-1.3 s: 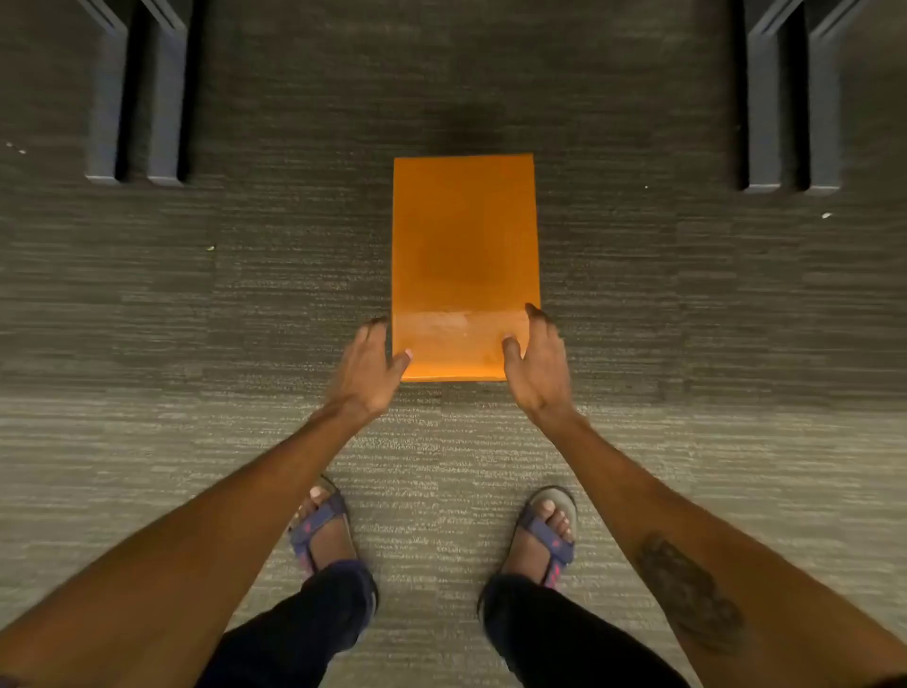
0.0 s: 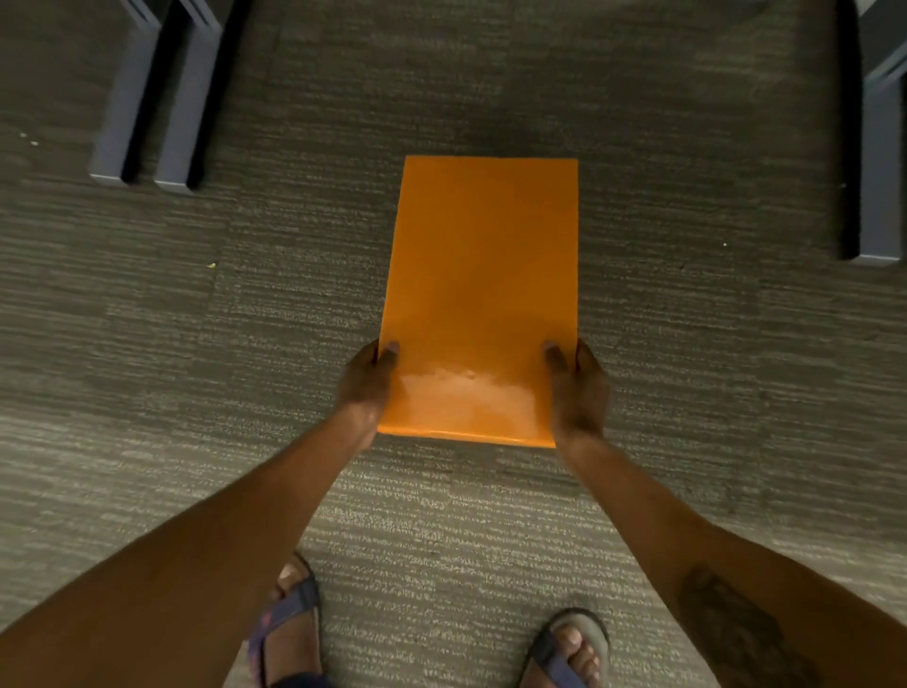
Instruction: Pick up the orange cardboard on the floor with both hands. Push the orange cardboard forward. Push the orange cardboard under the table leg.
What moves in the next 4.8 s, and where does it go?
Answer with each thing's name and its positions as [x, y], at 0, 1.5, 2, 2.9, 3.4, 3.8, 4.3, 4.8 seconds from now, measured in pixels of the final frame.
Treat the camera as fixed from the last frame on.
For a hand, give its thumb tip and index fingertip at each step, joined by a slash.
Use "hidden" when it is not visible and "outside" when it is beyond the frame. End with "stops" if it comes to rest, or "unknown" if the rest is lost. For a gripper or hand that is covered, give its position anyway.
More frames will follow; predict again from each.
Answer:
orange cardboard box: [483, 295] [354, 150] [345, 146] [342, 144] [337, 133] [270, 72] [222, 55] [217, 45]
left hand: [389, 340]/[398, 341] [274, 185]/[285, 193] [276, 190]/[252, 182] [273, 193]/[251, 184] [262, 189]/[269, 191] [191, 132]/[202, 133] [145, 103]/[163, 106] [143, 96]/[158, 104]
right hand: [551, 341]/[550, 341] [408, 193]/[419, 198] [396, 199]/[443, 182] [400, 205]/[436, 194] [402, 201]/[400, 201] [335, 141]/[342, 140] [289, 114]/[299, 112] [282, 109]/[299, 105]

